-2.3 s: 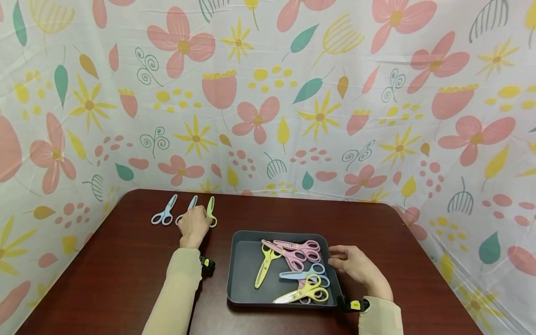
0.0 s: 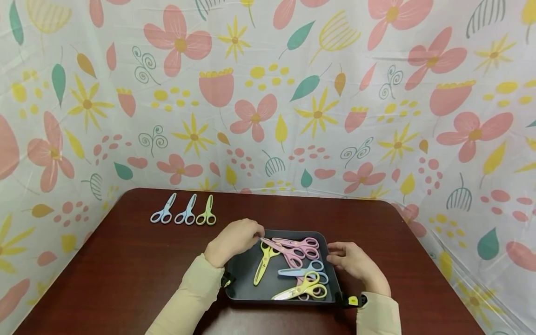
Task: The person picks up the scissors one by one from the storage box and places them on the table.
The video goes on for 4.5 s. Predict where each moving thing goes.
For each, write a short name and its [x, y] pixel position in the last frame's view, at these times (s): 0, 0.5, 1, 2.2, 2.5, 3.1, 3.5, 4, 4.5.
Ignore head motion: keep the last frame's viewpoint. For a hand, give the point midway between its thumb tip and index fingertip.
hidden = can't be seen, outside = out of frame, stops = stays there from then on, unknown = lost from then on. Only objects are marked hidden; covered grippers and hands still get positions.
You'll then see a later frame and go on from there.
yellow craft scissors: [265, 259] [264, 261] [265, 266] [267, 273] [265, 272] [270, 253] [267, 240] [267, 230] [252, 213]
left hand: [270, 239] [271, 248] [266, 254] [261, 266] [261, 266] [259, 253] [259, 248] [262, 239] [250, 223]

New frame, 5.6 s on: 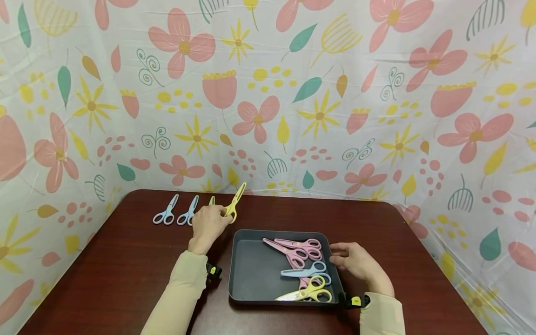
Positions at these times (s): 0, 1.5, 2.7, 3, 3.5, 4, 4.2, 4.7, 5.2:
left hand: [238, 217] [240, 221] [237, 223] [237, 223] [237, 223] [237, 221] [239, 220] [251, 222] [264, 235]

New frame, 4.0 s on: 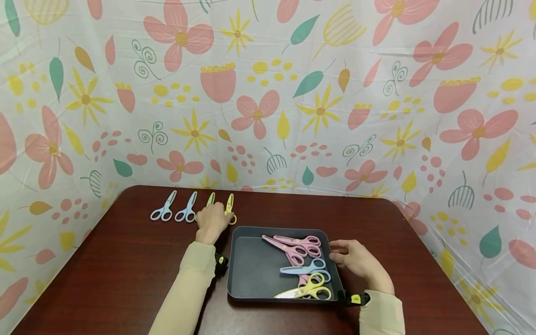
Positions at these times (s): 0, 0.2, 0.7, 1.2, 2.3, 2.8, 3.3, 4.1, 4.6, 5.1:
pink craft scissors: [286, 249] [286, 249] [286, 249] [286, 249] [286, 250] [268, 251] [261, 264] [266, 268] [267, 269] [264, 256]
left hand: [236, 218] [238, 217] [250, 219] [263, 232] [304, 263] [288, 267] [273, 266] [262, 274] [262, 272] [258, 262]

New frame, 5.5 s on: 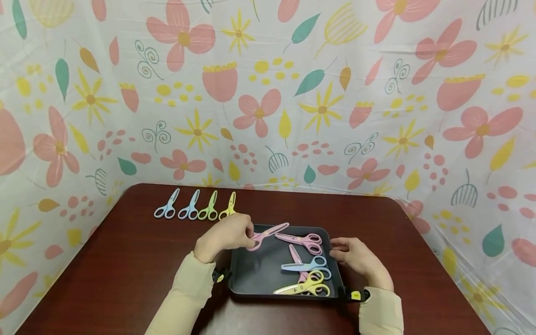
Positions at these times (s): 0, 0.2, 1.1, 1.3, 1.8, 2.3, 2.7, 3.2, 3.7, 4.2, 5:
pink craft scissors: [265, 234] [262, 226] [248, 201] [248, 201] [250, 198] [253, 209] stops
left hand: [257, 244] [255, 235] [252, 213] [253, 213] [256, 205] [260, 210] [262, 213] [263, 207] [262, 214] [261, 210] [258, 218]

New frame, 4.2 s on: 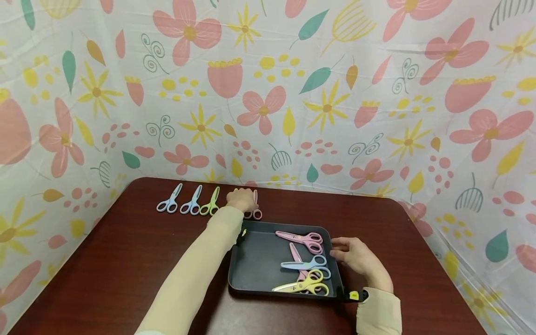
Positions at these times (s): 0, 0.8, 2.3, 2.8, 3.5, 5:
left hand: [262, 207] [259, 215] [242, 243] stops
right hand: [338, 249] [338, 249] [337, 248] [343, 245] [328, 238] [320, 247]

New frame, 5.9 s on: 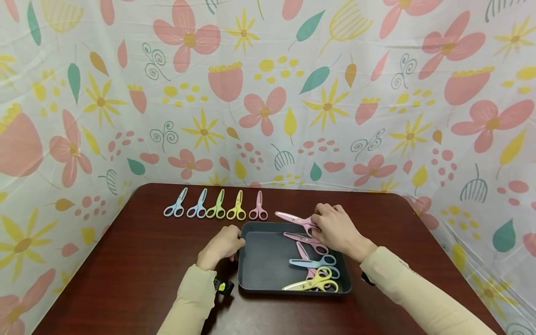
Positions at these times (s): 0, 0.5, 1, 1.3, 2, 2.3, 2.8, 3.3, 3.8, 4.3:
pink craft scissors: [301, 221] [290, 211] [276, 204] [279, 203] [280, 206] stops
right hand: [322, 229] [309, 220] [294, 214] [295, 212] [291, 212] [289, 214] [289, 213] [289, 213] [292, 210] [300, 215]

